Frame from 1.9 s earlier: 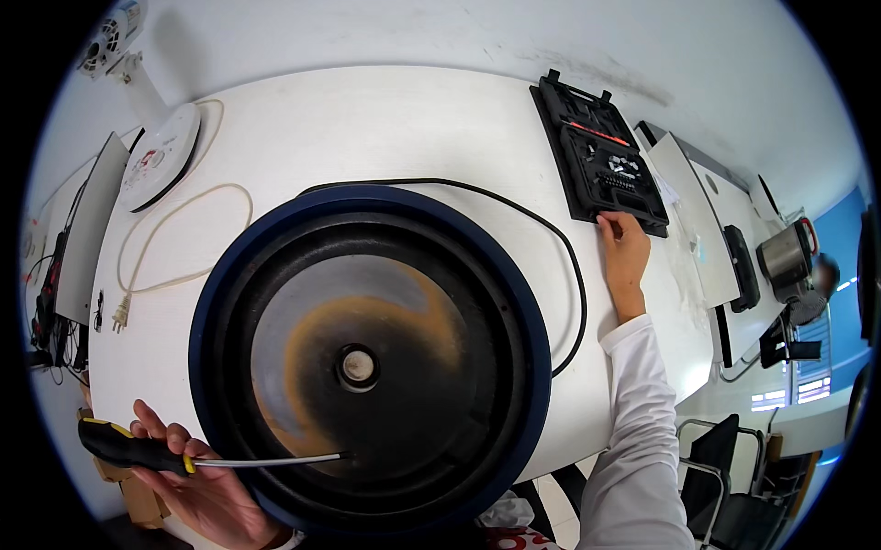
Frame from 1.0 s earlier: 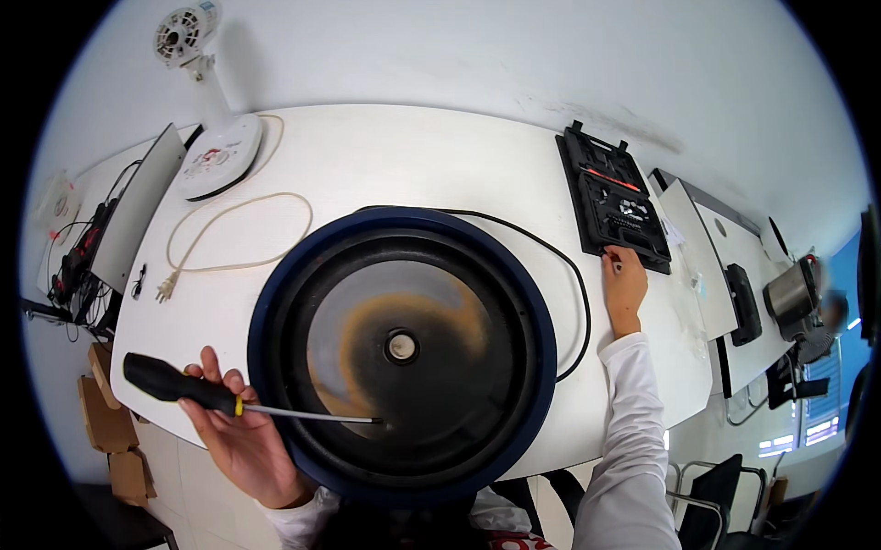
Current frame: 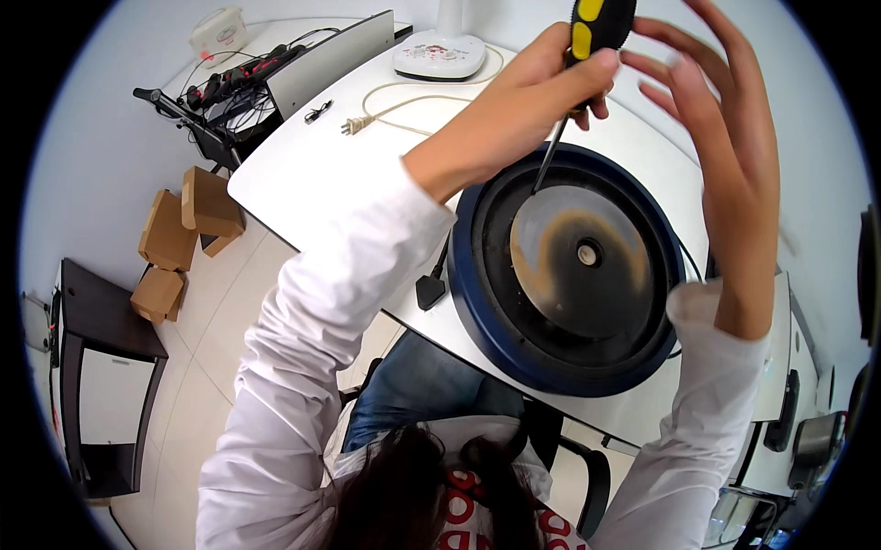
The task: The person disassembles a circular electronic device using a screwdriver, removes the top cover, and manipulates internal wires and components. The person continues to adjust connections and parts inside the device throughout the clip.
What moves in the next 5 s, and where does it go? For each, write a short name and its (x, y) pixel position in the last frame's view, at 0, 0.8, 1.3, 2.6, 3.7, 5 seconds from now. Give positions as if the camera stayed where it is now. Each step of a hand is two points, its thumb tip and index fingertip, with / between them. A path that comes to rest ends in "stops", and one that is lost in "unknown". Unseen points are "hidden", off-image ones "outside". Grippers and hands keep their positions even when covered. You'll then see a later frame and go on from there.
black and yellow screwdriver: (585, 62) (613, 64) (617, 65) (613, 61) (629, 92) (650, 111)
left hand: (613, 63)/(613, 66) (643, 76)/(639, 68) (647, 80)/(641, 71) (638, 68)/(644, 82) (523, 170)/(543, 149) (524, 165)/(546, 151)
right hand: (663, 67)/outside (627, 34)/(629, 14) (634, 35)/(635, 15) (622, 26)/(629, 6) (628, 65)/(662, 28) (663, 83)/(697, 57)

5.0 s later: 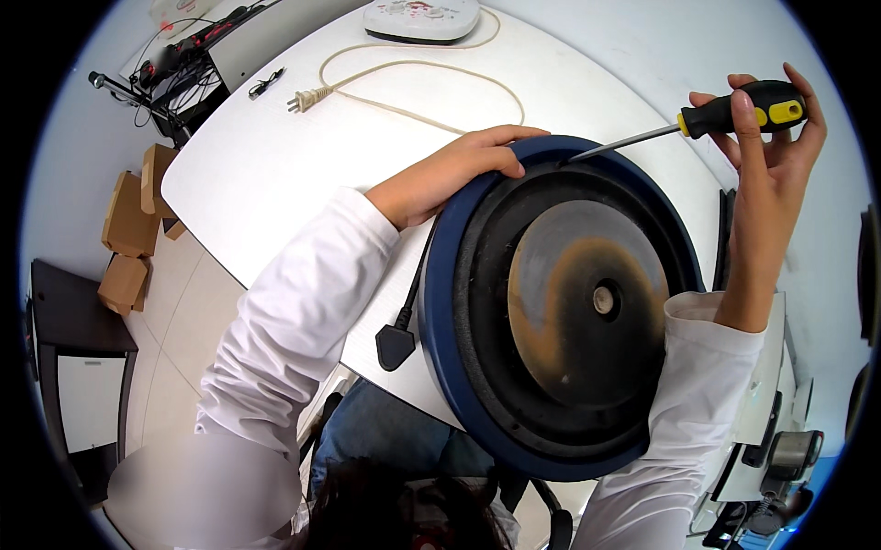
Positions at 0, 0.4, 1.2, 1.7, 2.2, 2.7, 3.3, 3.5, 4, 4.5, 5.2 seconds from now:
black and yellow screwdriver: (705, 120) (700, 116) (689, 81) (678, 82) (648, 57) (656, 65) (667, 72) (659, 64) (669, 72) stops
left hand: (523, 167)/(548, 143) (522, 165)/(547, 144) (555, 98)/(567, 83) (616, 131)/(627, 127) (610, 135)/(613, 127) (598, 125)/(612, 125) (599, 134)/(603, 131) (592, 127)/(593, 124) (594, 133)/(603, 134) (595, 135)/(609, 138) (596, 138)/(607, 140)
right hand: (736, 92)/(772, 70) (730, 91)/(765, 59) (729, 32)/(736, 9) (698, 24)/outside outside outside (692, 13)/outside (691, 3)/outside (704, 19)/outside (725, 14)/outside unknown

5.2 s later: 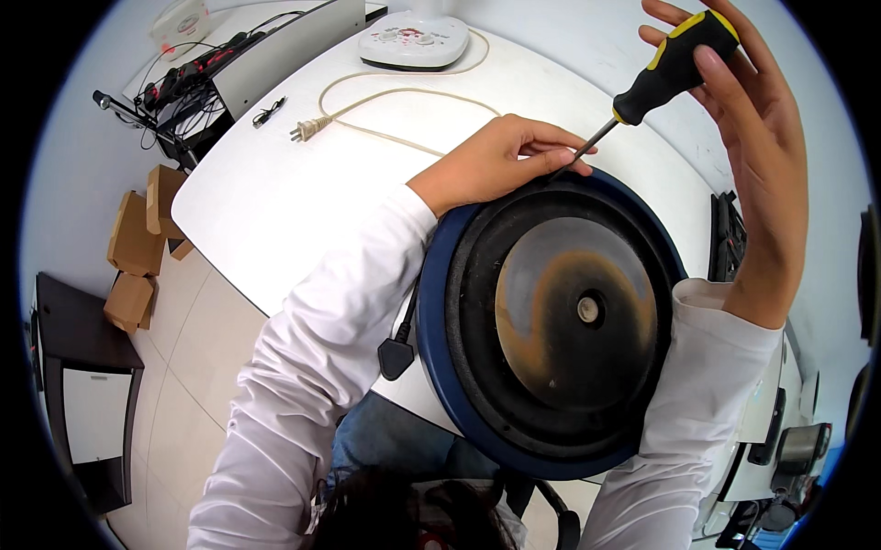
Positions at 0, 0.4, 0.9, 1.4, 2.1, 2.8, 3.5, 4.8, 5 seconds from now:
left hand: (577, 158)/(589, 158) (574, 162)/(587, 163) (574, 164)/(585, 162) (571, 166)/(583, 160) (557, 156)/(577, 163) (544, 176)/(553, 172) (543, 186)/(551, 180) (545, 187)/(552, 173) (547, 189)/(554, 171)
right hand: outside (689, 41)/(705, 10) (669, 11)/outside (669, 49)/(691, 8) (683, 31)/(692, 39) (672, 48)/(650, 33) (676, 50)/outside (681, 51)/(688, 42) (690, 62)/(683, 42)

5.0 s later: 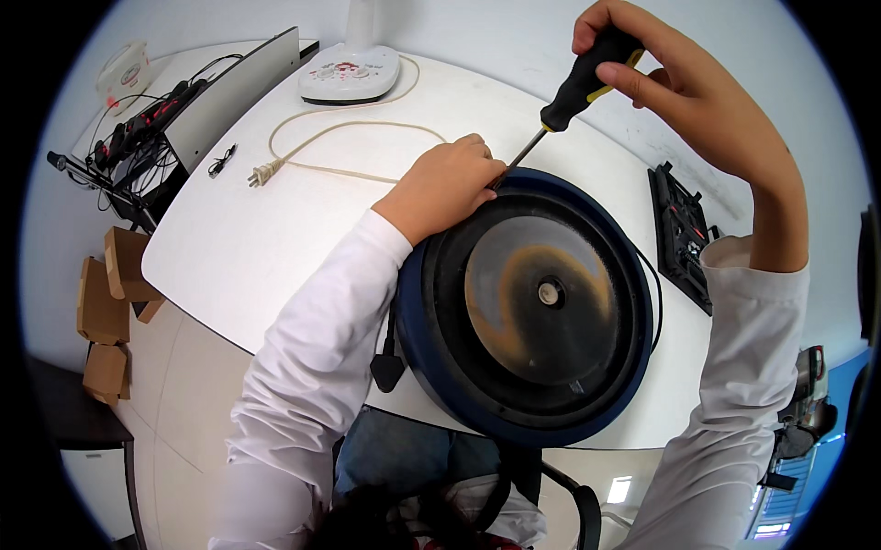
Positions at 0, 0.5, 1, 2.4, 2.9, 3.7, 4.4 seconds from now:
black and yellow screwdriver: (567, 104) (562, 112) (566, 118) (591, 135) (575, 118) (568, 112) (571, 120)
left hand: (492, 197)/(496, 180) (485, 192)/(482, 181) (481, 188)/(481, 180) (484, 186)/(476, 174) (478, 186)/(486, 175) (470, 191)/(481, 182) (471, 189)/(470, 178)
right hand: (601, 72)/(596, 54) (586, 62)/(635, 69) (600, 68)/(584, 40) (634, 102)/(615, 79) (609, 69)/(587, 27) (581, 60)/outside (598, 78)/(588, 1)

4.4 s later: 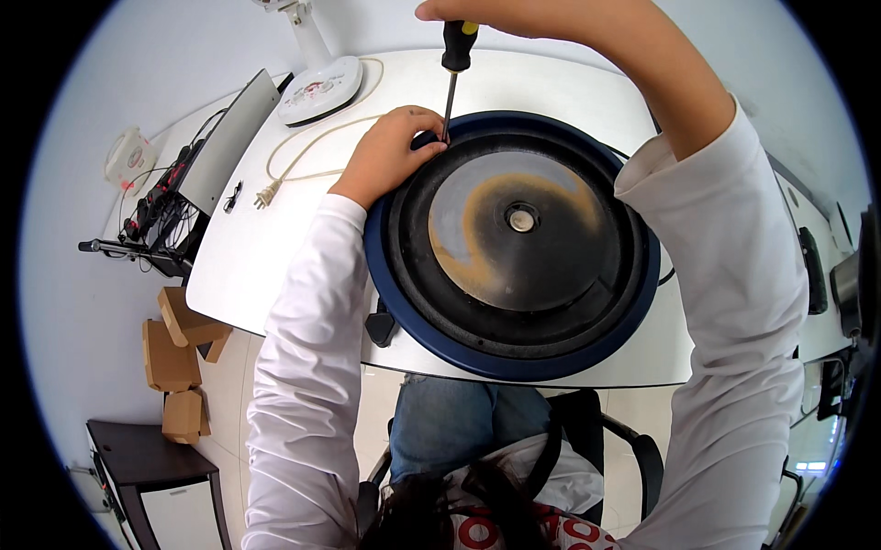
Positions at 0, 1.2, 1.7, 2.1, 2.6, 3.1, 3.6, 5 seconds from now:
black and yellow screwdriver: (457, 51) (703, 38) (772, 148) (761, 161) (753, 159) stops
left hand: (439, 149)/(436, 140) (433, 146)/(432, 121) (419, 149)/(421, 136) (413, 148)/(414, 137) (407, 149)/(410, 138) (405, 150)/(408, 139) unknown

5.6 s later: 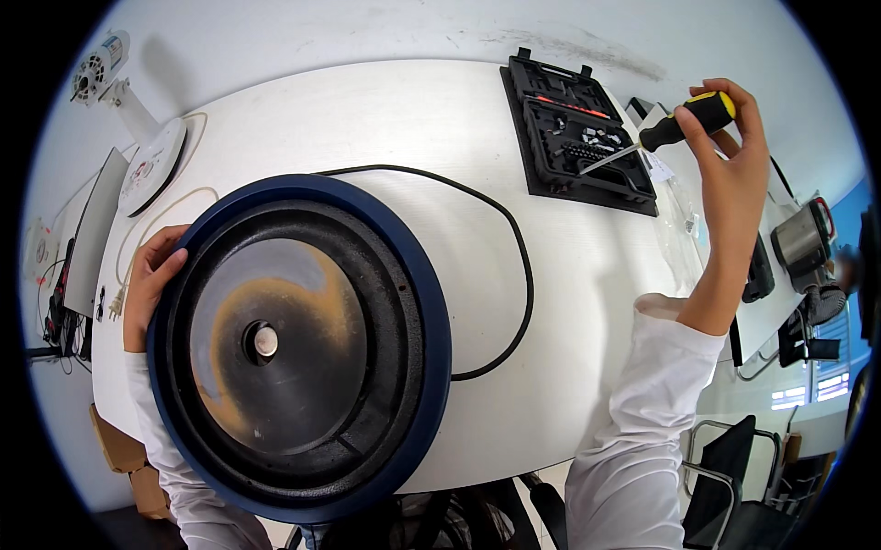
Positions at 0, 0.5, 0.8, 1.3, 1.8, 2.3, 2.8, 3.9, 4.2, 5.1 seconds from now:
black and yellow screwdriver: (661, 133) (734, 177) (740, 193) (739, 189) (735, 197) (716, 192) (700, 190) (672, 212) (491, 227) (435, 314)
round heating plate with black tray: (277, 344) (277, 344) (277, 344) (277, 344) (275, 340) (274, 342) (272, 342) (267, 346) (263, 347) (256, 341)
left hand: (185, 254)/(195, 232) (190, 244)/(196, 216) (207, 284)/(196, 231) (313, 438)/(286, 342) (312, 436)/(296, 351) (314, 434)/(301, 354) (307, 436)/(296, 369) (277, 446)/(253, 348) (277, 444)/(248, 346) (269, 454)/(232, 344)
right hand: (678, 107)/(703, 84) (776, 120)/(791, 90) (806, 135)/(820, 105) (789, 149)/(787, 120) (785, 134)/(798, 97) (756, 127)/(771, 84) (731, 120)/(746, 74) (666, 154)/(635, 114) (475, 301)/(426, 264) (392, 361)/(371, 319)

